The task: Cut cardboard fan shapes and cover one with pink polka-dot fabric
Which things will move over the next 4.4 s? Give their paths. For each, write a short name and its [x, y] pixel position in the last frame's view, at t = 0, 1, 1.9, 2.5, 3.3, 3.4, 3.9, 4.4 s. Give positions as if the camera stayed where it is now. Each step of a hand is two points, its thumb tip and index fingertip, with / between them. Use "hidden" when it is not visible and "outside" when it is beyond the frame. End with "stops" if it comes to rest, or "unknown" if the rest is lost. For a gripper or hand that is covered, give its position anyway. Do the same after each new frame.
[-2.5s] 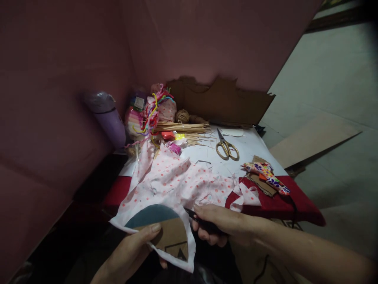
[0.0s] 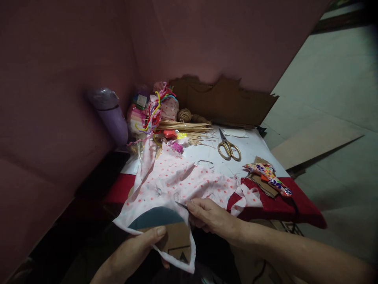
brown and teal cardboard fan shape: [167, 231] [169, 236] [167, 237] [167, 239] [166, 241] stops
small black thread snips: [186, 207] [186, 210] [184, 210] [183, 210] [179, 211] [178, 212] stops
left hand: [164, 227]/[169, 260] [166, 231]/[174, 253] [163, 232]/[169, 257] [165, 238]/[169, 262] [165, 241]/[170, 247] [165, 241]/[170, 247] [166, 242]/[174, 242] [167, 242]/[175, 243]
right hand: [186, 202]/[195, 218] [184, 205]/[194, 217] [184, 208]/[194, 217] [182, 209]/[193, 217] [177, 208]/[189, 220] stops

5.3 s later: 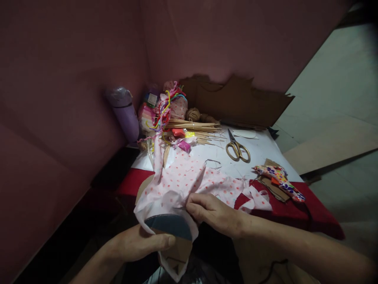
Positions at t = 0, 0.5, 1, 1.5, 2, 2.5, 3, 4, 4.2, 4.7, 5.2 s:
brown and teal cardboard fan shape: [174, 237] [174, 238] [174, 240] [174, 240] [174, 241] [174, 242] [174, 242] [178, 230] [178, 232] [178, 229] [184, 231]
small black thread snips: [186, 207] [187, 207] [184, 207] [187, 204] [183, 208] [182, 208] [183, 208] [200, 210] [203, 211] [211, 208] [208, 216]
left hand: [175, 238]/[182, 239] [175, 239]/[182, 246] [175, 240]/[184, 240] [174, 241]/[180, 241] [174, 245]/[179, 243] [174, 248]/[179, 247] [178, 248]/[181, 256] [177, 229]/[185, 248] [178, 229]/[188, 245] [180, 232]/[188, 246] [182, 222]/[189, 212]
right hand: [185, 206]/[194, 218] [186, 205]/[195, 216] [183, 204]/[194, 216] [183, 206]/[192, 218] [184, 208]/[195, 216] [184, 207]/[196, 218] [181, 207]/[194, 218] [191, 233]/[192, 226] [195, 230]/[195, 225] [201, 226]/[198, 219] [192, 230]/[201, 235]

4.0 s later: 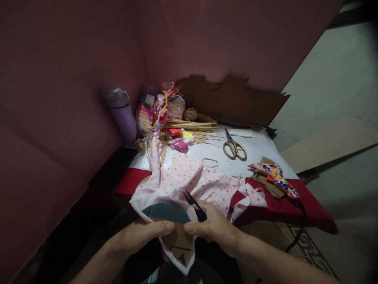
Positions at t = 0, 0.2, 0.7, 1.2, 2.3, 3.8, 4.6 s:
brown and teal cardboard fan shape: [174, 227] [174, 229] [174, 225] [180, 228] [157, 239] [151, 243] [150, 244]
pink polka-dot fabric: [189, 180] [189, 180] [189, 180] [192, 180] [194, 185] stops
small black thread snips: [196, 207] [198, 208] [206, 205] [203, 213] [186, 218] [174, 209] [173, 209]
left hand: [173, 226]/[180, 244] [174, 226]/[184, 242] [175, 228]/[183, 242] [178, 219]/[185, 209] [162, 218]/[162, 218] [158, 226]/[163, 214] [158, 226]/[163, 213]
right hand: [185, 229]/[188, 223] [190, 226]/[191, 222] [196, 222]/[194, 216] [188, 226]/[197, 231] [190, 218]/[186, 232] [170, 205]/[180, 219] [170, 203]/[181, 223]

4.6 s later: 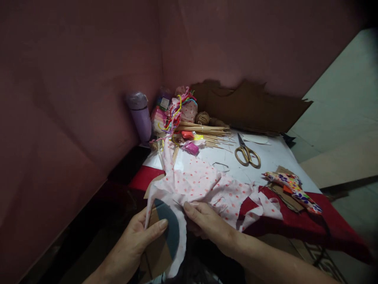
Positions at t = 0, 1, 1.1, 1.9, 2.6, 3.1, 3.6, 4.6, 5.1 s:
brown and teal cardboard fan shape: [161, 237] [159, 241] [159, 241] [156, 240] [157, 239] [189, 159] [195, 151] stops
pink polka-dot fabric: [206, 187] [206, 187] [206, 187] [207, 188] [208, 187] [229, 195] [222, 182] stops
small black thread snips: [184, 207] [182, 208] [182, 208] [180, 210] [181, 207] [213, 138] stops
left hand: [170, 220]/[173, 210] [166, 227]/[174, 210] [167, 227]/[175, 210] [163, 223]/[171, 207] [167, 226]/[174, 212] [198, 152]/[202, 148] [205, 145]/[207, 142] stops
right hand: [182, 200]/[191, 221] [183, 204]/[189, 222] [183, 204]/[189, 222] [183, 207]/[185, 223] [183, 205]/[187, 220] [216, 136]/[213, 153] [219, 135]/[214, 150] [214, 138]/[212, 149] [215, 137]/[213, 151]

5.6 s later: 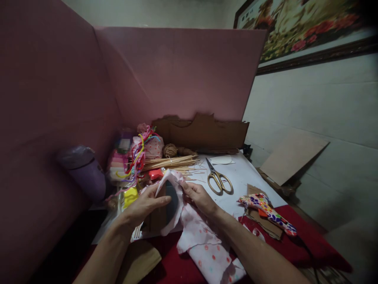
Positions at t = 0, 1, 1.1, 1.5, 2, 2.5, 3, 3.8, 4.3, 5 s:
brown and teal cardboard fan shape: [162, 207] [164, 211] [164, 211] [163, 210] [163, 211] [164, 213] [164, 213] [163, 214] [164, 216] [165, 217]
left hand: [172, 198]/[174, 192] [174, 203]/[181, 194] [173, 204]/[180, 194] [173, 203]/[179, 193] [173, 203]/[179, 192] [174, 206]/[182, 192] [174, 207]/[182, 193] [173, 209]/[181, 196] [175, 211]/[183, 199] [175, 214]/[183, 202]

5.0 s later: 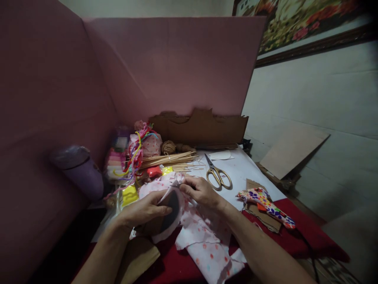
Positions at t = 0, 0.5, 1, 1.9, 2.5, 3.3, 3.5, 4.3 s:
brown and teal cardboard fan shape: [162, 215] [162, 215] [162, 215] [162, 214] [162, 214] [161, 211] [158, 202] [151, 187]
small black thread snips: [179, 186] [179, 186] [178, 186] [173, 183] [173, 183] [183, 175] [185, 183] [191, 212]
left hand: [173, 211]/[181, 199] [173, 211]/[181, 199] [172, 211]/[179, 201] [173, 210]/[180, 199] [172, 209]/[179, 198] [171, 203]/[175, 193] [167, 191]/[167, 184] [150, 176]/[150, 174]
right hand: [179, 186]/[187, 194] [179, 186]/[185, 193] [177, 186]/[184, 194] [176, 184]/[183, 194] [176, 184]/[182, 194] [185, 175]/[182, 183] unknown

